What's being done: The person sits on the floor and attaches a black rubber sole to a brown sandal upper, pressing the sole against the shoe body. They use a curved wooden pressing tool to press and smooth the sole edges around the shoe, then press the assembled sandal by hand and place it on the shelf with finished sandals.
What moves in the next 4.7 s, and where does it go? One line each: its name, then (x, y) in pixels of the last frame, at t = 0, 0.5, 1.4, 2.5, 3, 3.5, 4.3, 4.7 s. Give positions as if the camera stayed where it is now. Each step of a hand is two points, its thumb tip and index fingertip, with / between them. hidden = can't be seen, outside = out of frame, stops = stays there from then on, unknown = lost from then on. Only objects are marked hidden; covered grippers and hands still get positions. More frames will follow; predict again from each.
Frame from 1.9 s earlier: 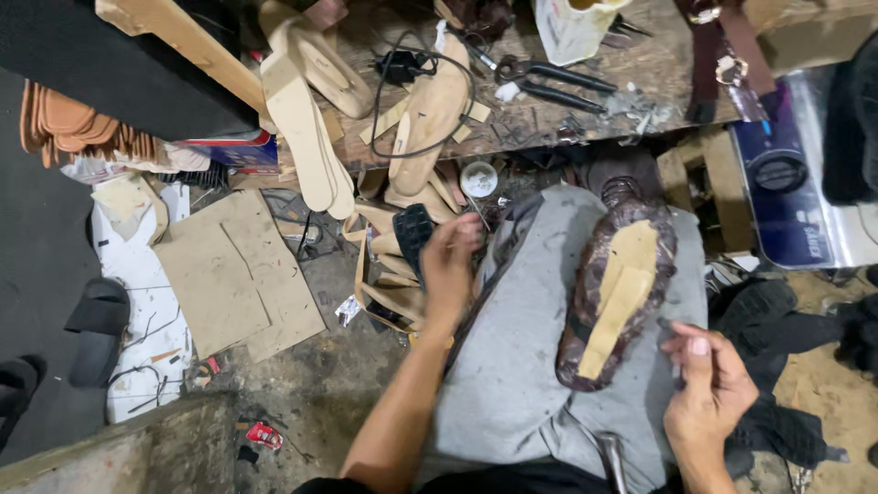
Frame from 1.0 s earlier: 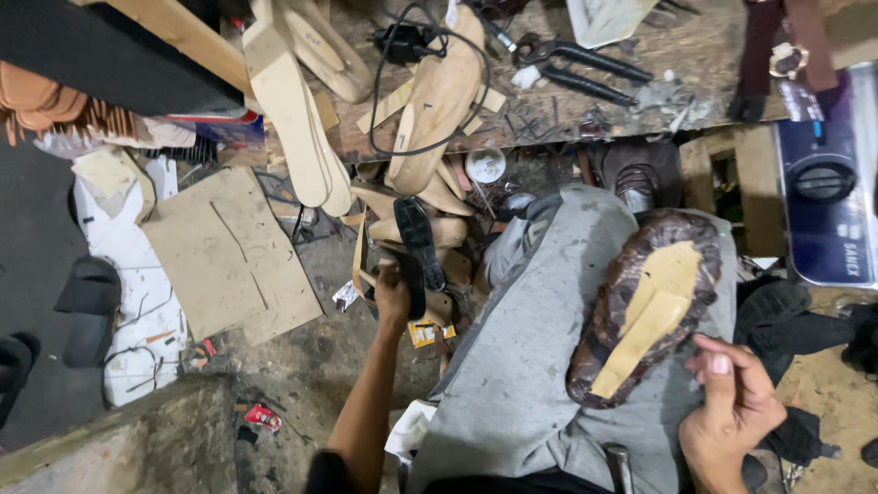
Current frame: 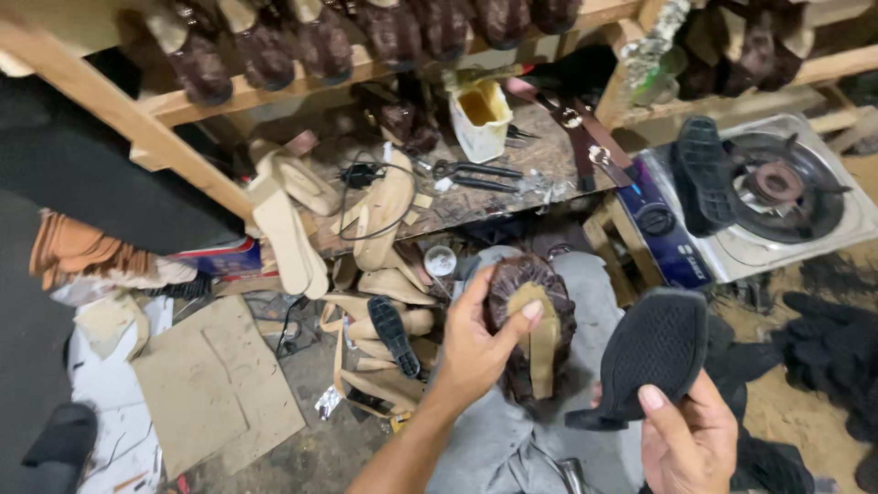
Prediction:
brown sandal upper on a last: (531, 327) (484, 298) (472, 300) (477, 294) (473, 292) stops
black rubber sole: (648, 360) (542, 331) (527, 329) (527, 323) (521, 324) (519, 324) (506, 332) (495, 336)
left hand: (533, 313)/(524, 276) (486, 290)/(485, 237) (498, 290)/(494, 248) (449, 269)/(481, 238) (507, 288)/(494, 245) (502, 284)/(494, 248) (505, 296)/(486, 253) (480, 284)/(477, 259)
right hand: (652, 388)/(647, 348) (555, 331)/(542, 320) (547, 326)/(537, 317) (538, 323)/(527, 318) (538, 322)/(526, 311) (533, 322)/(522, 316) (517, 325)/(510, 330) (501, 328)/(499, 340)

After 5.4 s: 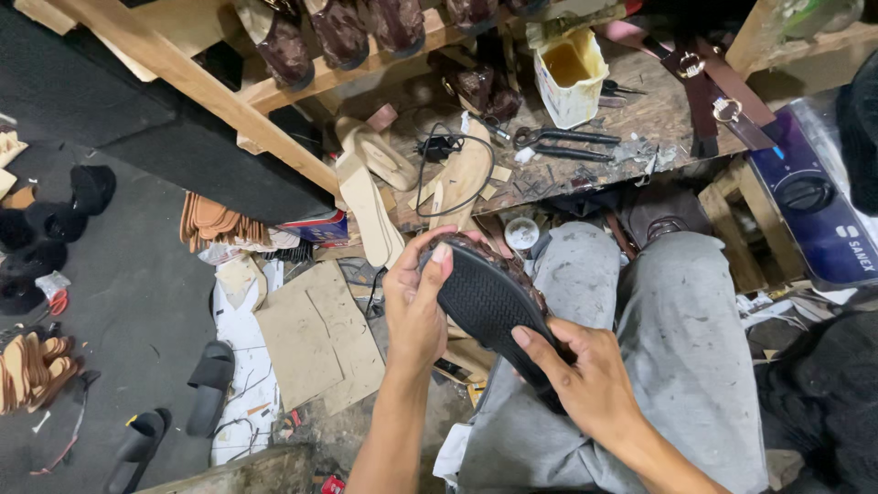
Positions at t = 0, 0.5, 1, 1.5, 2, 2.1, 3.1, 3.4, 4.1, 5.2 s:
brown sandal upper on a last: (505, 279) (495, 271) (486, 270) (511, 308) hidden hidden (622, 367) (625, 377) (637, 380) (669, 325)
black rubber sole: (499, 313) (490, 305) (480, 303) (508, 273) (513, 292) (527, 301) (627, 460) (621, 467) (633, 461) (667, 371)
left hand: (443, 255)/(453, 229) (472, 273)/(464, 249) (444, 265)/(442, 245) (470, 225)/(465, 223) (518, 284)/(488, 251) (528, 294)/(493, 256) (611, 438)/(596, 392) (605, 442)/(589, 395) (615, 436)/(596, 399) (691, 397)/(710, 316)
right hand: (521, 337)/(529, 361) (512, 319)/(521, 344) (506, 318)/(520, 334) (524, 275)/(530, 301) (541, 303)/(555, 329) (558, 310)/(576, 335) (639, 452)/(681, 399) (634, 468)/(666, 410) (645, 467)/(684, 407) (687, 384)/(731, 356)

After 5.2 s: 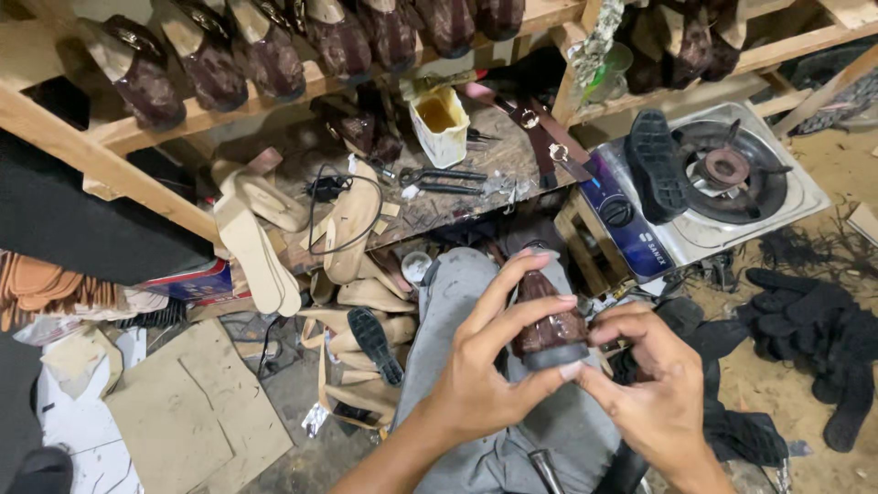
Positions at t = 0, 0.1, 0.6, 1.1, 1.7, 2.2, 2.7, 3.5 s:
brown sandal upper on a last: (549, 318) (545, 325) (520, 326) (507, 303) (500, 304) (500, 304) (499, 314) (494, 318)
black rubber sole: (554, 358) (554, 366) (527, 372) (509, 341) (501, 335) (501, 334) (514, 339) (497, 344)
left hand: (574, 373)/(575, 301) (571, 385)/(567, 307) (546, 392)/(538, 326) (505, 352)/(488, 316) (493, 341)/(469, 302) (487, 338)/(462, 306) (528, 341)/(521, 295) (548, 343)/(544, 296)
right hand: (571, 368)/(597, 336) (570, 369)/(594, 346) (543, 379)/(558, 353) (509, 355)/(526, 318) (512, 343)/(522, 325) (525, 341)/(539, 309) (550, 345)/(557, 330) (562, 344)/(566, 326)

